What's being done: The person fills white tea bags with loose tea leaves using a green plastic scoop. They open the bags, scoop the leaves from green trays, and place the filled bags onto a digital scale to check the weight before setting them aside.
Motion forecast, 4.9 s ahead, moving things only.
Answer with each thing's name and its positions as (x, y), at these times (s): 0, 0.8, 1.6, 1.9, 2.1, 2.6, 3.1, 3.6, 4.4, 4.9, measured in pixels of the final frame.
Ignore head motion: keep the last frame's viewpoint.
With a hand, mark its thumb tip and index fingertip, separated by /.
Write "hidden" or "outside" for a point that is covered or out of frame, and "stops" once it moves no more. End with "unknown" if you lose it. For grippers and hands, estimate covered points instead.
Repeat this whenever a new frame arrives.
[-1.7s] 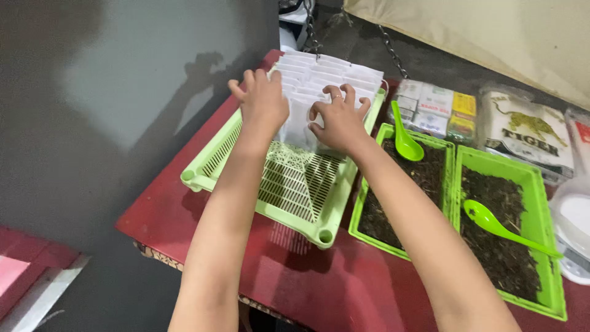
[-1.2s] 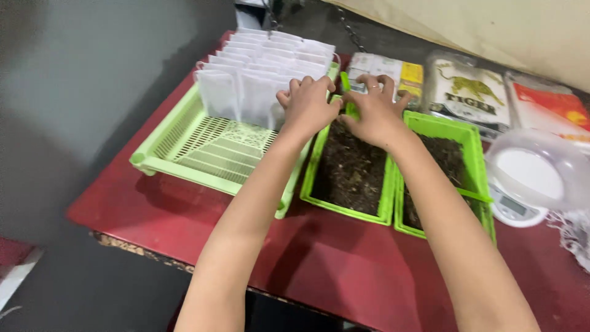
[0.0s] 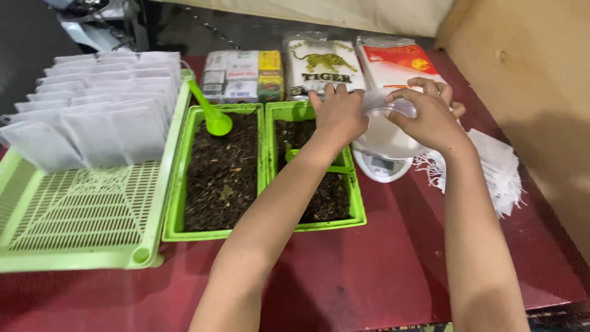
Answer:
white drawstring tea bag: hidden hidden (479, 146) (485, 142) (485, 142) (475, 114) (410, 93) (288, 107) (240, 134) (253, 134)
left hand: (365, 116)/(357, 97) (462, 136)/(465, 127) (468, 152)/(465, 147) (471, 147)/(471, 142) (469, 140)/(473, 138) (464, 120)/(466, 112) (400, 97)/(404, 89) (276, 106)/(280, 102) (216, 114)/(223, 109) (223, 120)/(225, 106)
right hand: (390, 118)/(389, 104) (485, 147)/(478, 142) (483, 161)/(480, 160) (484, 148)/(479, 157) (489, 138)/(479, 150) (484, 107)/(476, 112) (418, 88)/(414, 85) (297, 105)/(294, 102) (242, 115)/(241, 115) (250, 116)/(254, 116)

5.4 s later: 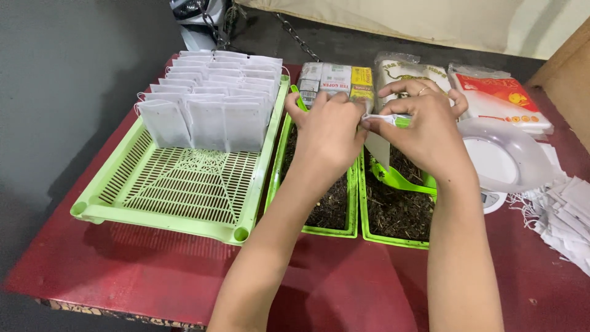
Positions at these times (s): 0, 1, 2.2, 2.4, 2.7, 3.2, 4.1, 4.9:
white drawstring tea bag: (378, 140) (375, 136) (388, 142) (386, 146) (376, 140) (380, 143) (379, 143) (381, 116)
left hand: (361, 130)/(360, 123) (360, 119)/(366, 117) (386, 128)/(377, 106) (375, 122)/(371, 126) (362, 122)/(369, 116) (370, 129)/(375, 123) (383, 128)/(380, 127) (401, 140)/(384, 102)
right hand: (369, 123)/(376, 127) (404, 96)/(388, 105) (386, 122)/(398, 123) (383, 129)/(402, 125) (385, 128)/(380, 110) (384, 124)/(385, 120) (395, 122)/(394, 118) (399, 112)/(395, 103)

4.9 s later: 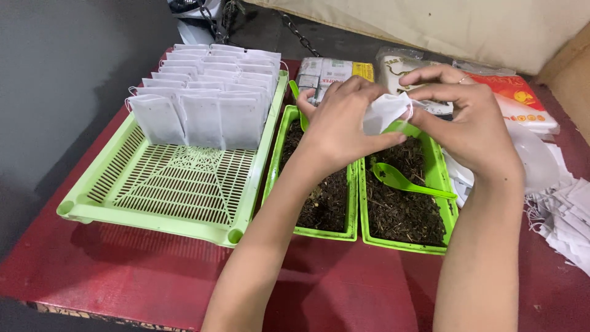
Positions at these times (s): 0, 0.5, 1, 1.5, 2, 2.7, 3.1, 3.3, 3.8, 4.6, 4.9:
white drawstring tea bag: (385, 113) (409, 104) (388, 123) (366, 114) (367, 114) (369, 114) (370, 115) (372, 116) stops
green plastic scoop: (406, 184) (406, 184) (406, 184) (406, 184) (407, 181) (413, 160) (418, 128) (416, 126) (415, 153) (419, 184) (402, 153)
left hand: (406, 139)/(389, 99) (389, 160)/(369, 133) (382, 154)/(377, 133) (344, 133)/(346, 121) (349, 129)/(344, 120) (348, 129)/(344, 121) (346, 131)/(345, 122) (349, 131)/(346, 125) (353, 132)/(347, 122) (352, 134)/(346, 126) (352, 135)/(348, 127)
right hand: (404, 110)/(400, 100) (435, 89)/(437, 76) (411, 120)/(404, 103) (433, 169)/(424, 162) (435, 194)/(434, 193) (415, 149)/(420, 148) (426, 132)/(426, 122) (433, 130)/(424, 125) (425, 152)/(423, 151) (431, 173)/(423, 176) (409, 153)/(409, 146)

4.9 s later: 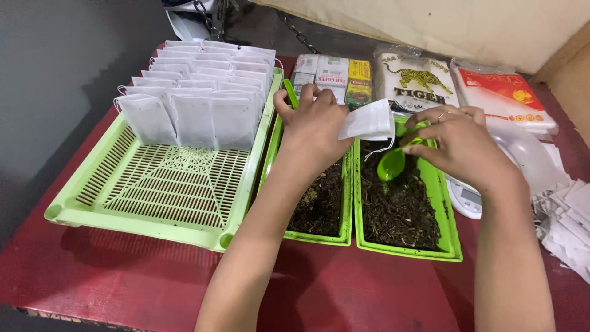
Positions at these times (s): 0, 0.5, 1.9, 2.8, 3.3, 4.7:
white drawstring tea bag: (368, 122) (369, 125) (369, 128) (368, 130) (369, 130) (367, 135)
green plastic scoop: (397, 158) (392, 192) (391, 174) (394, 150) (393, 156) (423, 155)
left hand: (346, 138)/(342, 129) (349, 139)/(344, 133) (350, 143)/(344, 134) (350, 147)/(344, 133) (349, 147)/(343, 134) (346, 150)/(340, 141)
right hand: (405, 156)/(405, 148) (402, 179)/(390, 176) (393, 163)/(399, 157) (405, 141)/(405, 133) (403, 144)/(402, 141) (440, 135)/(446, 135)

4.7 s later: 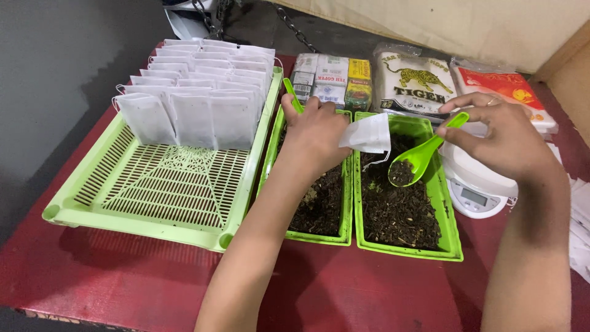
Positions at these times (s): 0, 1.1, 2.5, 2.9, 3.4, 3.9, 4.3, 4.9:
white drawstring tea bag: (367, 135) (382, 148) (376, 147) (374, 136) (375, 135) (386, 118) (394, 123) (398, 144)
green plastic scoop: (423, 154) (454, 115) (442, 105) (469, 87) (406, 165) (400, 180) stops
left hand: (346, 150)/(340, 140) (376, 177)/(357, 163) (376, 173)/(354, 155) (373, 162)/(350, 149) (371, 160)/(350, 148) (390, 143)/(361, 134) (399, 165)/(372, 130) (391, 139)/(390, 139)
right hand: (441, 134)/(446, 134) (496, 87)/(494, 96) (485, 87)/(480, 87) (522, 72)/(517, 75) (420, 150)/(425, 139) (422, 145)/(423, 128) (418, 121)/(423, 118) (407, 133)/(409, 131)

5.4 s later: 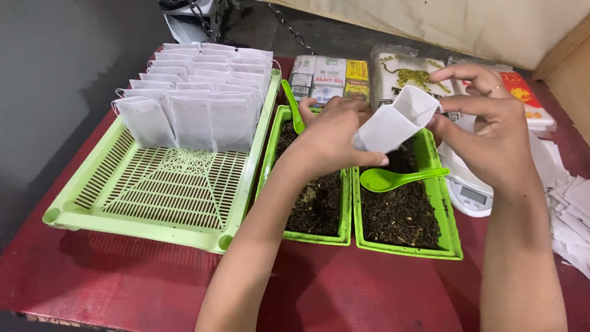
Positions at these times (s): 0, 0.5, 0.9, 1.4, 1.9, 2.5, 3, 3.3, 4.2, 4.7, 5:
white drawstring tea bag: (395, 123) (395, 105) (395, 108) (407, 100) (421, 112) (406, 108) (403, 116) (406, 127) (397, 139) (399, 149) (406, 146)
left hand: (388, 164)/(376, 126) (392, 143)/(382, 122) (387, 148)/(373, 113) (384, 154)/(362, 148) (401, 150)/(381, 132) (382, 144)/(375, 132) (381, 157)/(359, 148) (391, 157)/(372, 142) (393, 138)/(386, 133) (390, 127)/(388, 129) (400, 137)/(375, 122)
right hand: (428, 115)/(428, 112) (397, 156)/(393, 147) (405, 147)/(405, 146) (401, 136)/(399, 129) (400, 141)/(392, 132) (394, 153)/(389, 135) (402, 145)/(397, 123) (408, 130)/(403, 110) (408, 128)/(407, 117) (401, 136)/(411, 130) (402, 129)/(421, 130)

